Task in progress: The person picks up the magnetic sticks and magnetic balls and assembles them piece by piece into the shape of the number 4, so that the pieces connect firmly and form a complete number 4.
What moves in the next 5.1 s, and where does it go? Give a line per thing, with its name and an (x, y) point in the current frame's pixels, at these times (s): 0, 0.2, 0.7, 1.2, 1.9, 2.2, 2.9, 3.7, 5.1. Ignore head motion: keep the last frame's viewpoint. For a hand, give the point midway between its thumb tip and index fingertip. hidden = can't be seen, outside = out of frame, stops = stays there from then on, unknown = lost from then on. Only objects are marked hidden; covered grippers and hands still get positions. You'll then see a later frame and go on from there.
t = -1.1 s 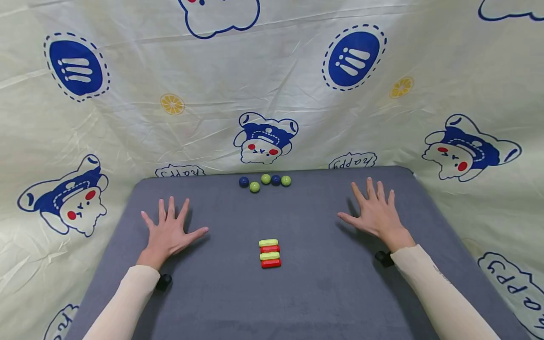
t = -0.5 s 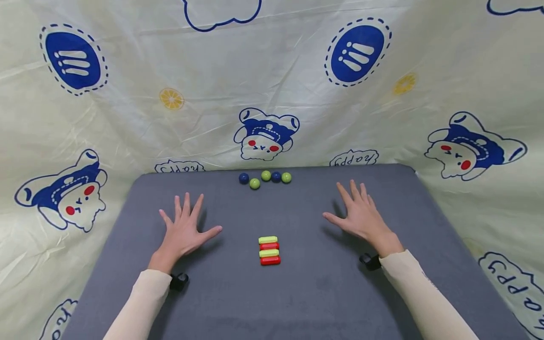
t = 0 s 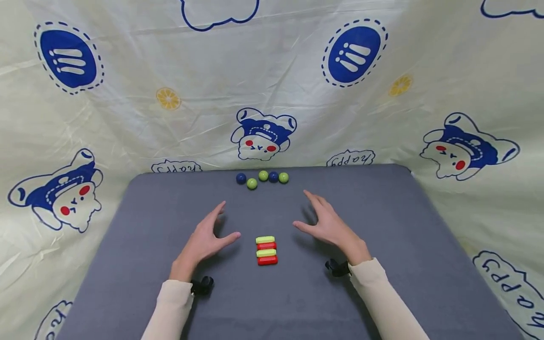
yellow-green magnetic stick: (265, 240) (265, 240) (265, 240) (265, 240) (265, 239) (265, 238) (265, 236) (267, 221) (267, 207)
left hand: (243, 217) (253, 218) (260, 224) (267, 233) (268, 237) (269, 237) (270, 235) (272, 220) (273, 206)
right hand: (308, 206) (299, 209) (277, 223) (278, 232) (279, 237) (279, 236) (279, 234) (280, 221) (281, 206)

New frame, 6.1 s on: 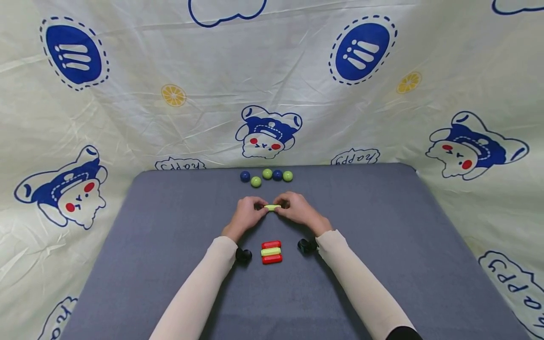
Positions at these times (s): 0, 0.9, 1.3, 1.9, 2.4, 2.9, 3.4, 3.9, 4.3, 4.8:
green magnetic ball: (256, 182) (256, 182) (256, 182) (256, 181) (257, 184) (258, 185) (253, 187) (249, 187) (250, 190) (251, 194)
left hand: (278, 206) (273, 195) (266, 185) (267, 182) (267, 184) (268, 185) (263, 187) (259, 186) (259, 190) (260, 193)

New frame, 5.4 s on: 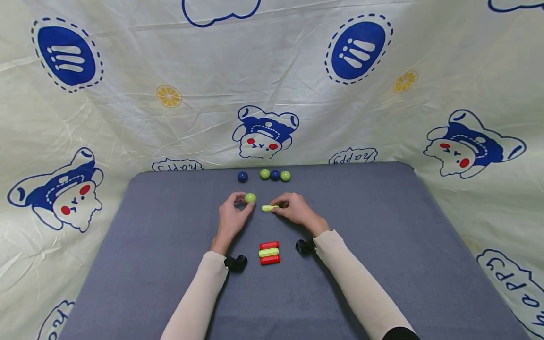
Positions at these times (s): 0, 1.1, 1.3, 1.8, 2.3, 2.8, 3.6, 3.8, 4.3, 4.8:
right hand: (281, 207) (281, 207) (281, 207) (281, 207) (280, 207) (281, 206) (278, 206) (279, 206) (289, 186) (297, 174)

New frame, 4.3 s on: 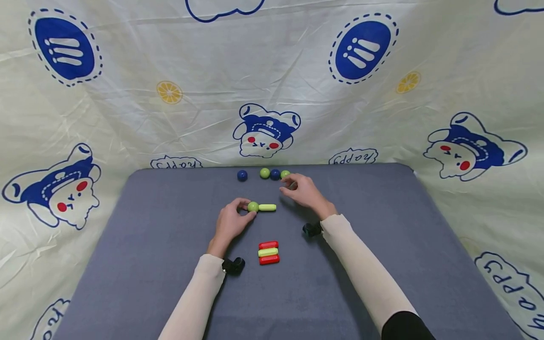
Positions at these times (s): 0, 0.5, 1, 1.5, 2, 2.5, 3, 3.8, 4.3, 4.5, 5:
green magnetic ball: (285, 175) (285, 175) (285, 175) (286, 176) (285, 182) (286, 196) (289, 202) (286, 206) stops
right hand: (290, 186) (297, 174) (295, 174) (296, 175) (296, 182) (298, 194) (300, 201) (297, 205) stops

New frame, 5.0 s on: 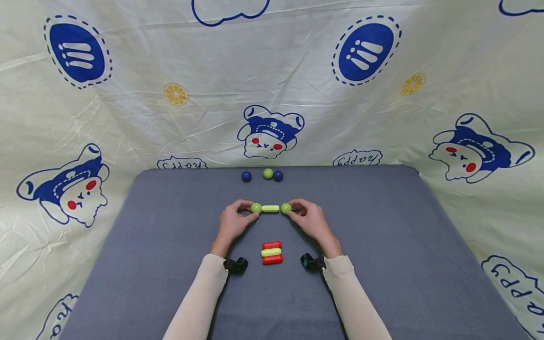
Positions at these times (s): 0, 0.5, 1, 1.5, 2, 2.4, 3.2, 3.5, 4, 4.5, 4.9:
green magnetic ball: (257, 208) (257, 208) (257, 208) (257, 206) (258, 203) (255, 201) (263, 198) stops
green magnetic ball: (286, 208) (285, 208) (285, 210) (284, 211) (283, 216) (275, 219) (263, 222) stops
left hand: (265, 208) (266, 208) (266, 208) (266, 206) (270, 210) (276, 215) (278, 217) (276, 218) stops
right hand: (297, 208) (296, 208) (296, 208) (296, 211) (295, 214) (290, 218) (281, 224) (280, 227) (280, 239) stops

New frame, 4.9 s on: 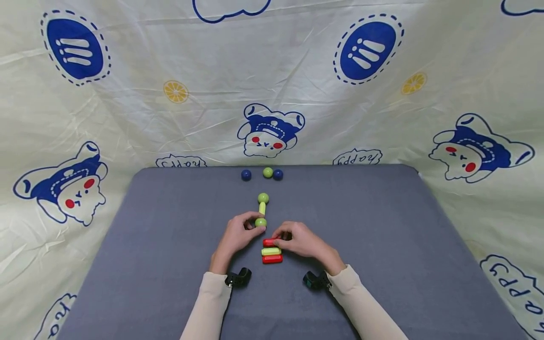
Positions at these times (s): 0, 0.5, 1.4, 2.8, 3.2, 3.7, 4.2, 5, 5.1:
red magnetic stick: (272, 243) (276, 229) (278, 216) (277, 222) stops
right hand: (282, 240) (287, 227) (290, 216) (287, 220) (287, 221) (287, 221) (286, 221) (289, 213) (291, 211)

